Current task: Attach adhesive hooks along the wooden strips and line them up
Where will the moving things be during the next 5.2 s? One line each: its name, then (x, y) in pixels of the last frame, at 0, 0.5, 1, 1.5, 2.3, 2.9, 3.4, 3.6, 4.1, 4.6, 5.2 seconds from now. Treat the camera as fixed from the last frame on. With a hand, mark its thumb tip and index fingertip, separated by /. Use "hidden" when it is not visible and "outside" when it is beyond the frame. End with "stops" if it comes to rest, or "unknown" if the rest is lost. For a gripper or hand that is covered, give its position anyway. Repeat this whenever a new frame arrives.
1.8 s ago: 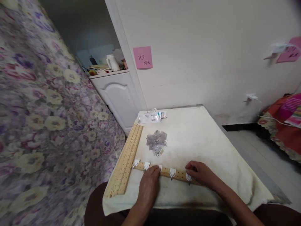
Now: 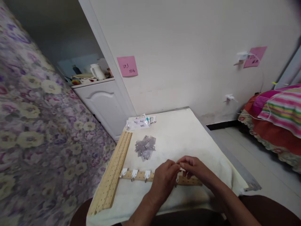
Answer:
clear adhesive hook with white center: (181, 168) (184, 169) (189, 171) (193, 181) stops
left hand: (176, 171)/(181, 170) (180, 172)/(183, 168) (182, 171)/(184, 172) (195, 192)/(192, 190) (197, 193)/(193, 188) (198, 193)/(194, 188) (198, 193)/(194, 188) (197, 192)/(194, 188) (197, 192)/(194, 188) (196, 192)/(191, 188) (196, 192)/(192, 186)
right hand: (180, 164)/(179, 166) (186, 167)/(183, 164) (189, 169)/(188, 165) (192, 175)/(189, 173) (191, 174)/(190, 175) (194, 176)/(192, 176) stops

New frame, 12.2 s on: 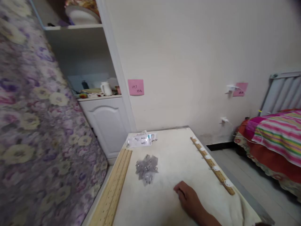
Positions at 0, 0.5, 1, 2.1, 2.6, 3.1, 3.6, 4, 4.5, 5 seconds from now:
bare perforated wooden strip: (120, 184) (120, 184) (120, 184) (120, 184) (120, 184) (120, 184) (115, 199) (118, 199) (120, 194) (121, 188)
right hand: (180, 191)/(176, 191) (181, 194)/(177, 193) (180, 196)/(176, 196) (179, 197)/(176, 197) (179, 199)/(176, 197) (180, 198)/(176, 197) (180, 198)/(177, 197) (180, 199)/(177, 197) (179, 197)/(176, 197) (178, 195)/(175, 196)

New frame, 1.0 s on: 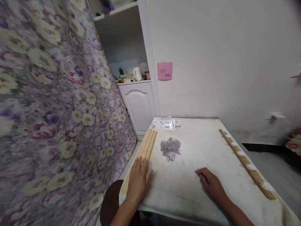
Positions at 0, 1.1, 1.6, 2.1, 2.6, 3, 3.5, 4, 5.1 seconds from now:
bare perforated wooden strip: (148, 155) (148, 155) (148, 155) (148, 155) (146, 160) (148, 161) (149, 158) (150, 154) (197, 177)
right hand: (201, 175)/(197, 174) (199, 176)/(196, 176) (200, 177)/(197, 176) (200, 178)/(197, 176) (200, 177)/(197, 176) (201, 178)/(197, 176) (199, 176)/(196, 175) (199, 174)/(196, 174) (201, 182)/(198, 178)

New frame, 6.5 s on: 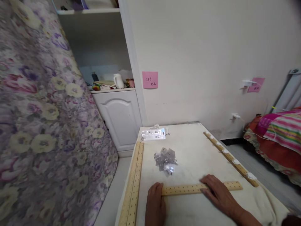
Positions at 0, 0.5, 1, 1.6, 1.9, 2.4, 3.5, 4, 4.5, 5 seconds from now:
left hand: (161, 198)/(163, 185) (155, 199)/(157, 183) (155, 193)/(156, 184) (152, 191)/(153, 184) stops

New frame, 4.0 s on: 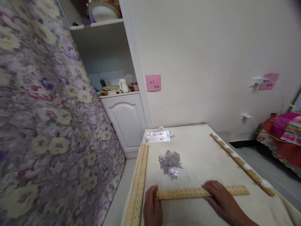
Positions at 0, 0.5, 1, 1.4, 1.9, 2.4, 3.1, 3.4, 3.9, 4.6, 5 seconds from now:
clear square adhesive hook: hidden hidden hidden hidden (174, 172) (184, 177) (178, 198) (174, 204) (172, 211) (176, 216) (178, 219)
left hand: (156, 195)/(157, 188) (157, 195)/(157, 187) (156, 195)/(156, 188) (157, 195)/(156, 188) (157, 195)/(156, 188) (156, 195)/(156, 187) (177, 212)/(172, 198) (171, 209)/(171, 202) (167, 208)/(167, 209) (173, 213)/(174, 209) (175, 212)/(174, 206)
right hand: (207, 198)/(203, 188) (208, 198)/(203, 189) (208, 200)/(204, 188) (192, 182)/(190, 181) (178, 178)/(178, 180) (187, 179)/(189, 182) (183, 203)/(187, 205) (181, 210)/(182, 211) (184, 214)/(177, 205) (179, 216)/(182, 218) (180, 215)/(183, 217)

